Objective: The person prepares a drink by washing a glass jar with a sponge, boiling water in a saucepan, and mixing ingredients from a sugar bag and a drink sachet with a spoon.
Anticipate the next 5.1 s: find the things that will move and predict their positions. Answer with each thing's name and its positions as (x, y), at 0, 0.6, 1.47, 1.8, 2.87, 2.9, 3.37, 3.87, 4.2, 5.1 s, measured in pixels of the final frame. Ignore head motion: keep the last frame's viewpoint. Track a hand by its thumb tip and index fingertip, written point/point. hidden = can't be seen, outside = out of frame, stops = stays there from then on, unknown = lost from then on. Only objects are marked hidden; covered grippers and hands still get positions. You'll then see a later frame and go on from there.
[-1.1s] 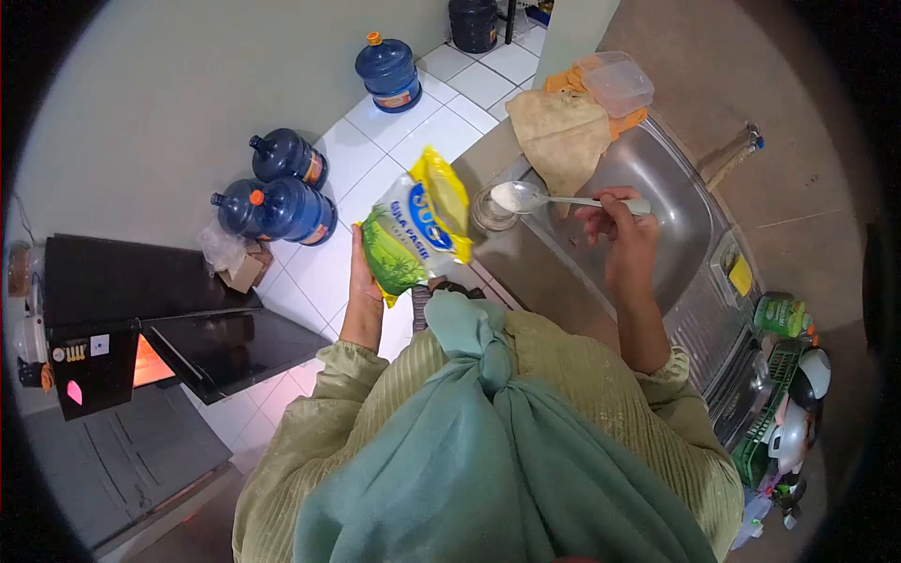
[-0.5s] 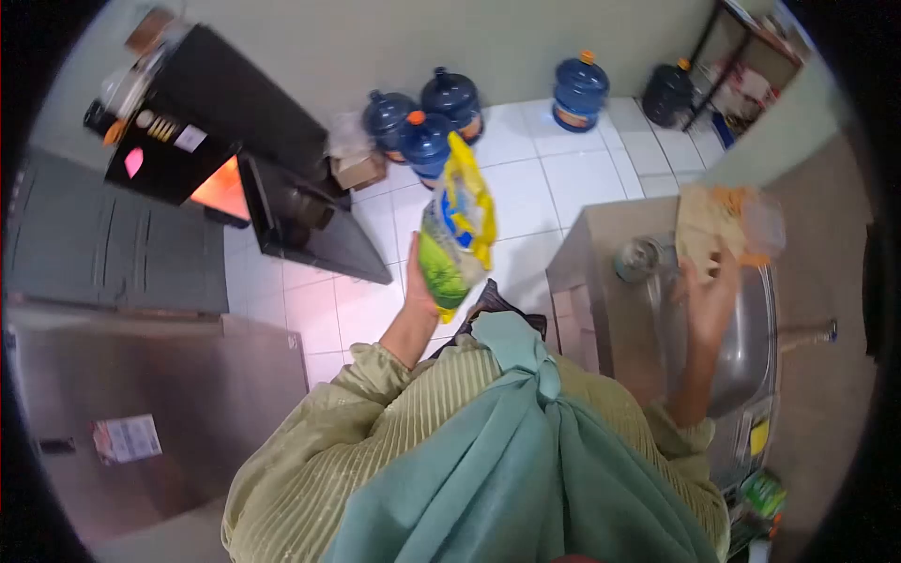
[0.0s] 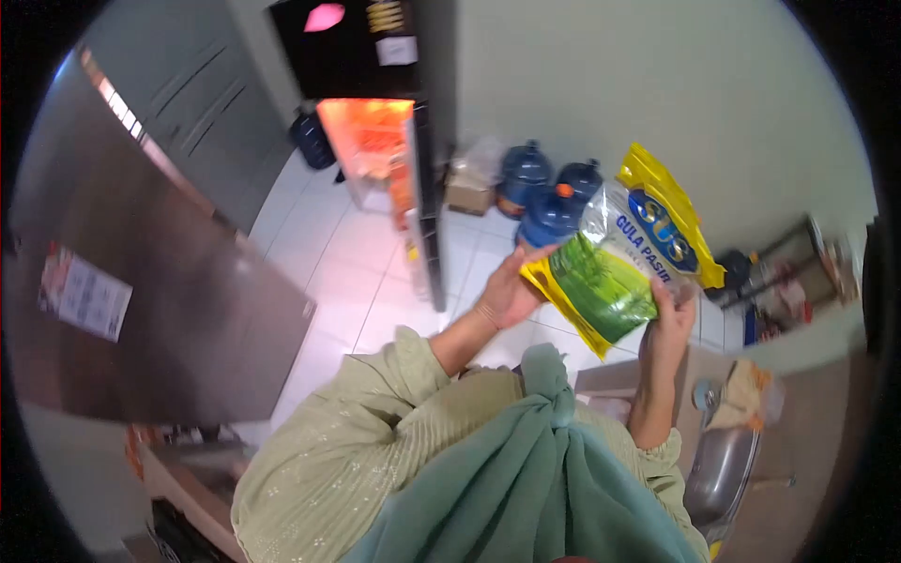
yellow and green sugar bag: (622, 253) (291, 224) (352, 197) (400, 187) (402, 187) (404, 188) (397, 185) hidden hidden hidden
black lower fridge door: (424, 208) (424, 208) (430, 191) (418, 175) (413, 170) (414, 170) (403, 166) (357, 127) (357, 131) (517, 132)
left hand: (515, 246)/(566, 244) (251, 209)/(277, 188) (347, 198)/(354, 194) (398, 189)/(399, 186) (414, 193)/(412, 185) (416, 195)/(413, 187) (374, 204)/(369, 204) (309, 137)/(316, 132) (340, 178)/(350, 180) (543, 245)/(548, 249)
right hand: (658, 282)/(665, 262) (327, 206)/(306, 214) (423, 157)/(438, 164) (408, 147)/(422, 159) (419, 158)/(434, 169) (420, 158)/(435, 170) (416, 156)/(428, 167) (379, 154)/(384, 160) (338, 141)/(282, 127) (714, 449)/(714, 457)

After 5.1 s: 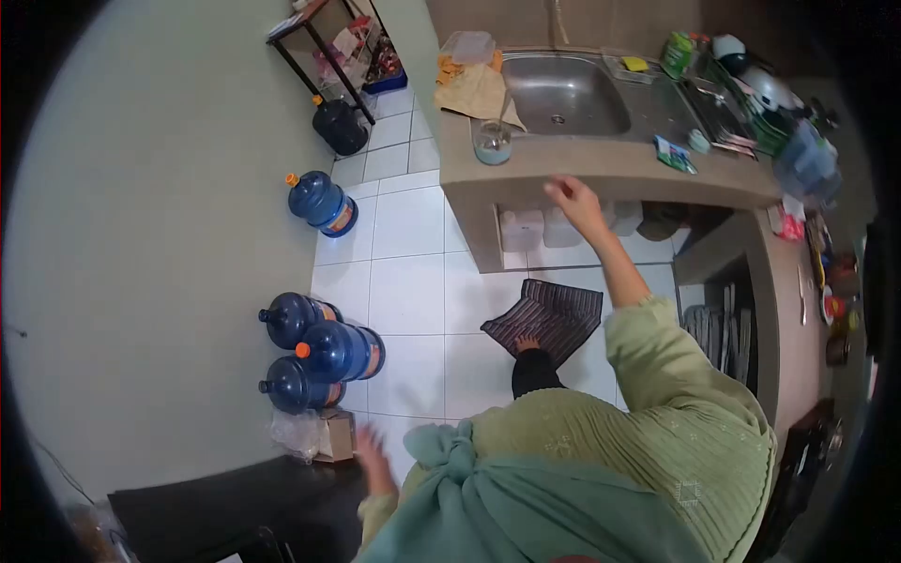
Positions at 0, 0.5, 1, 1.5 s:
metal spoon: (501, 114) (489, 103) (434, 157) outside
clear glass jar: (491, 142) (485, 118) (423, 169) outside
left hand: (363, 435)/(364, 424) (508, 150)/(468, 118) (460, 194)/(412, 172) (387, 503)/(330, 520)
right hand: (548, 188)/(555, 177) (497, 107)/(493, 104) (457, 155)/(453, 150) (386, 547)/(376, 554)

